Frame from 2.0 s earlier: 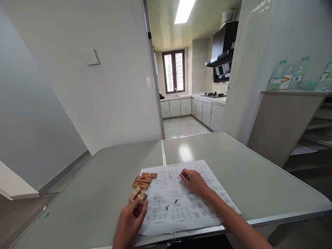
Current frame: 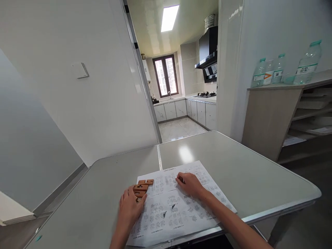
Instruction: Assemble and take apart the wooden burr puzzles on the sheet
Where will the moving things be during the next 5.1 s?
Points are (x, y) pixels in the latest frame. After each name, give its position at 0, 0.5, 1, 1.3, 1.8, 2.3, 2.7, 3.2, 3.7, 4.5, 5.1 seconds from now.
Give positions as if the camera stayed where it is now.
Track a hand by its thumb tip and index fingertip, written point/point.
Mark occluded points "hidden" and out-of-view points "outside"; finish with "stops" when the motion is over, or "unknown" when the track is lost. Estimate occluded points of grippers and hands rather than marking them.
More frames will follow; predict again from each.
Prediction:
reddish-brown wooden puzzle piece: (139, 194) (142, 190) (153, 188) (159, 186) (170, 184) (169, 185) (168, 187) (168, 187) (168, 186) (167, 183) (165, 179)
reddish-brown wooden puzzle piece: (146, 182) (148, 180) (159, 178) (170, 179) (174, 175) (174, 176) (173, 178) (174, 176) (174, 177) (173, 178) (170, 173)
reddish-brown wooden puzzle piece: (141, 188) (144, 185) (156, 182) (167, 183) (173, 180) (172, 181) (171, 183) (171, 183) (171, 183) (171, 187) (171, 187)
left hand: (143, 193)/(134, 186) (144, 189)/(144, 179) (157, 188)/(159, 179) (167, 191)/(170, 181) (174, 188)/(176, 178) (176, 191)/(170, 175) (176, 191)/(171, 175) (176, 191)/(168, 174) (175, 190)/(166, 174) (176, 190)/(166, 172) (172, 184)/(161, 170)
right hand: (178, 179)/(178, 183) (177, 178)/(178, 182) (177, 178)/(178, 182) (177, 178)/(178, 182) (178, 178)/(178, 177) (179, 178)/(178, 177) (178, 180)/(177, 179) (179, 178)/(178, 176) (178, 179)/(178, 177) (179, 179)/(177, 176) (177, 171)/(177, 175)

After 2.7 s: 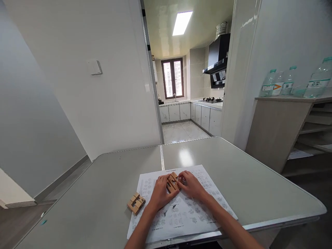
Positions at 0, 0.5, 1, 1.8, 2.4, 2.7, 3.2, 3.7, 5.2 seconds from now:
reddish-brown wooden puzzle piece: (170, 186) (170, 186) (170, 185) (170, 182) (167, 178) stops
left hand: (177, 191)/(173, 175) (177, 191)/(170, 174) (177, 190)/(169, 174) (178, 190)/(169, 172) (174, 184)/(165, 168) stops
right hand: (180, 181)/(179, 180) (181, 179)/(180, 177) (180, 180)/(180, 178) (181, 179)/(179, 177) (181, 172)/(179, 176) stops

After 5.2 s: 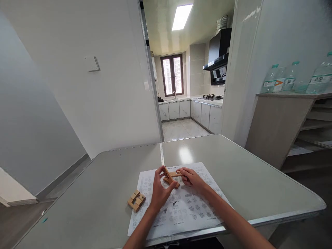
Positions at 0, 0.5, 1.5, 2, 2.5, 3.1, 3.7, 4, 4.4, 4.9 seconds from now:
reddish-brown wooden puzzle piece: (168, 175) (168, 175) (167, 173) (170, 176) (169, 175) (170, 175) (170, 176) (171, 176) (174, 177) (174, 178)
left hand: (175, 181)/(164, 167) (174, 180)/(164, 167) (171, 178)/(163, 166) (177, 183)/(168, 168) (175, 181)/(168, 168) (175, 181)/(169, 168) (176, 182)/(170, 168) (177, 183)/(170, 168) (179, 186)/(173, 169) (180, 186)/(173, 170)

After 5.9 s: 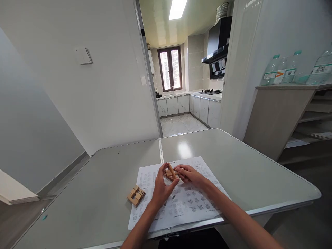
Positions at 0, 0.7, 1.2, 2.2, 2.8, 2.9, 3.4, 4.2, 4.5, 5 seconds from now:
reddish-brown wooden puzzle piece: (172, 172) (172, 171) (170, 171) (159, 168) (160, 168) (163, 168) (168, 171) (173, 181) (174, 181) (172, 178)
reddish-brown wooden puzzle piece: (175, 173) (174, 171) (173, 172) (165, 164) (166, 164) (168, 165) (175, 170) (180, 186) (180, 188) (178, 182)
reddish-brown wooden puzzle piece: (171, 177) (171, 177) (171, 177) (169, 176) (176, 171) (177, 169) (180, 163) (178, 173) (179, 173) (175, 174)
left hand: (177, 179)/(168, 163) (170, 171)/(167, 167) (168, 169)/(165, 167) (157, 165)/(155, 166) (159, 165)/(156, 166) (160, 166)/(158, 166) (166, 169)/(166, 171) (174, 174)/(175, 179) (174, 174)/(175, 181) (172, 173)/(173, 177)
right hand: (178, 168)/(175, 173) (177, 168)/(173, 171) (177, 169)/(172, 170) (174, 184)/(172, 179) (179, 174)/(177, 170) (179, 173)/(177, 170) (179, 163)/(178, 166) (180, 171)/(181, 175) (181, 168)/(181, 175) (178, 168)/(175, 172)

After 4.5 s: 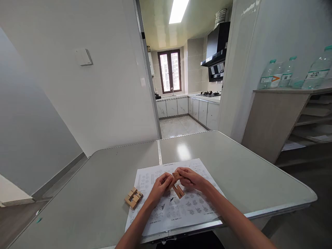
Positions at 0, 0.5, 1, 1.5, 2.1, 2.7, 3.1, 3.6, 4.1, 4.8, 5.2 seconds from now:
reddish-brown wooden puzzle piece: (172, 183) (170, 181) (172, 181) (172, 179) (171, 182) (170, 179) (171, 176) (171, 177) (171, 171) (201, 157) (205, 159)
reddish-brown wooden puzzle piece: (178, 190) (177, 185) (175, 186) (176, 184) (171, 189) (174, 186) (174, 181) (173, 181) (171, 173) (201, 157) (205, 159)
reddish-brown wooden puzzle piece: (176, 176) (173, 177) (171, 179) (170, 177) (168, 179) (167, 180) (168, 176) (168, 176) (169, 171) (201, 157) (205, 159)
left hand: (172, 176)/(173, 183) (170, 175)/(171, 180) (168, 174)/(170, 178) (167, 172)/(173, 173) (162, 173)/(168, 176) unknown
right hand: (179, 170)/(179, 177) (177, 170)/(173, 174) (175, 174)/(174, 176) (176, 172)/(174, 175) (174, 179)/(172, 180) (174, 177)/(172, 177) (175, 174)/(170, 173) (176, 176)/(172, 177) (176, 170)/(176, 174) (202, 158)/(205, 160) (207, 161)/(209, 162)

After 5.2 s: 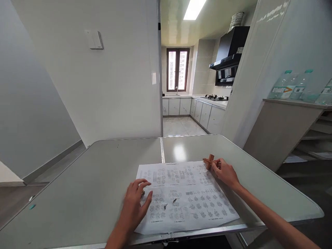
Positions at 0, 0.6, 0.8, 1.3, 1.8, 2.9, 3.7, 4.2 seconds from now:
bunch of pale notched wooden blocks: (136, 194) (134, 194) (135, 194) (137, 191) (177, 202) (192, 206) (191, 206) (193, 203)
left hand: (151, 192)/(152, 186) (141, 196)/(132, 183) (141, 195)/(132, 182) (143, 192)/(134, 179) (178, 209)/(177, 187) (194, 215)/(191, 190) (184, 220)/(181, 193) (181, 210)/(176, 189)
right hand: (213, 164)/(214, 165) (217, 169)/(219, 168) (215, 188)/(213, 181) (214, 212)/(204, 204) (208, 216)/(200, 215) (202, 216)/(194, 205) (201, 214)/(197, 209) (207, 212)/(202, 207)

